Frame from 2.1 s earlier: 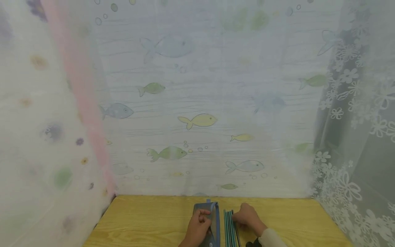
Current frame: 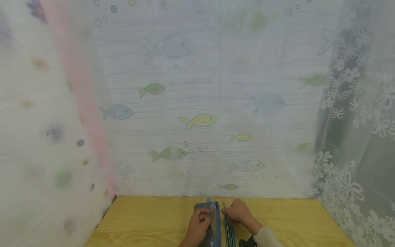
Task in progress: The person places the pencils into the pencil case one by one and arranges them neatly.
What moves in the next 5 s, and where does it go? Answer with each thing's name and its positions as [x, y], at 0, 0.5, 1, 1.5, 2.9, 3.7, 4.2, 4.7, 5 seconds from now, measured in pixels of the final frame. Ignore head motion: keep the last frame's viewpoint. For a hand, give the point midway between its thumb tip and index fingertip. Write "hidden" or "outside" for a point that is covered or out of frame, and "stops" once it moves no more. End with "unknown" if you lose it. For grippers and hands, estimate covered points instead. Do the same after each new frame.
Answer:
green striped pencil: [228, 225] [223, 225] [220, 225] [219, 226] [216, 227] hidden hidden hidden hidden
right hand: [226, 214] [222, 214] [218, 215] [217, 215] [215, 217] [231, 217] [236, 223] stops

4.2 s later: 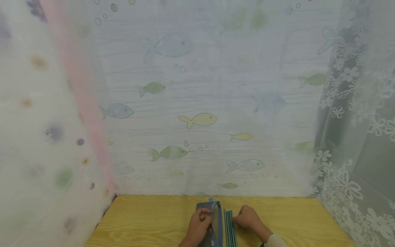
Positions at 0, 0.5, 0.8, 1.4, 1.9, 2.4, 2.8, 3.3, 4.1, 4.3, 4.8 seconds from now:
green striped pencil: [234, 229] [236, 229] [237, 229] [238, 229] [235, 227] [229, 226] [226, 225] [222, 225] [218, 226] [218, 227] hidden
right hand: [236, 222] [236, 223] [237, 220] [236, 219] [234, 218] [227, 216] [223, 216] [220, 214] [216, 216] stops

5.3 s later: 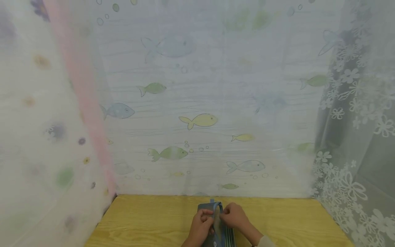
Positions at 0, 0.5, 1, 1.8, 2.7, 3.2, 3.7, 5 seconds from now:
green striped pencil: [233, 232] [233, 232] [233, 232] [239, 236] [237, 235] [231, 233] [227, 231] [221, 229]
right hand: [222, 217] [230, 219] [237, 230] [239, 232] [235, 229] [229, 224] [226, 221] [219, 219]

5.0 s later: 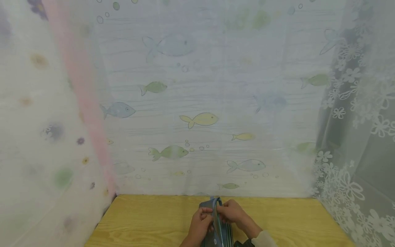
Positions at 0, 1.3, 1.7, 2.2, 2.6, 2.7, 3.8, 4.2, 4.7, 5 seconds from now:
right hand: [217, 213] [225, 219] [230, 223] [234, 224] [235, 223] [236, 223] [235, 224] [234, 222] [229, 219] [227, 218]

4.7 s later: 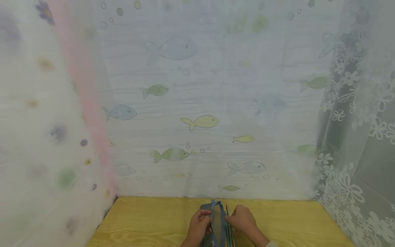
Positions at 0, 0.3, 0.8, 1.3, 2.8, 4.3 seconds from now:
green striped pencil: [230, 226] [229, 226] [226, 225] [223, 225] [219, 226] hidden
right hand: [229, 221] [228, 220] [224, 219] [221, 218] [219, 218] [231, 230]

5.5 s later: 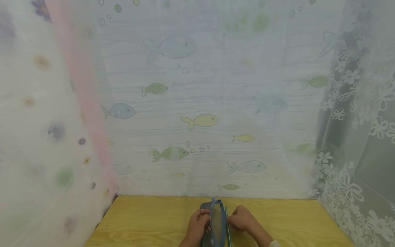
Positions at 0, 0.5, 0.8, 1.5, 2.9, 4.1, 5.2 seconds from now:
green striped pencil: [228, 226] [225, 224] [224, 224] [220, 224] [217, 226] hidden hidden
right hand: [231, 223] [225, 221] [224, 220] [220, 216] [220, 220] [226, 224] [230, 227]

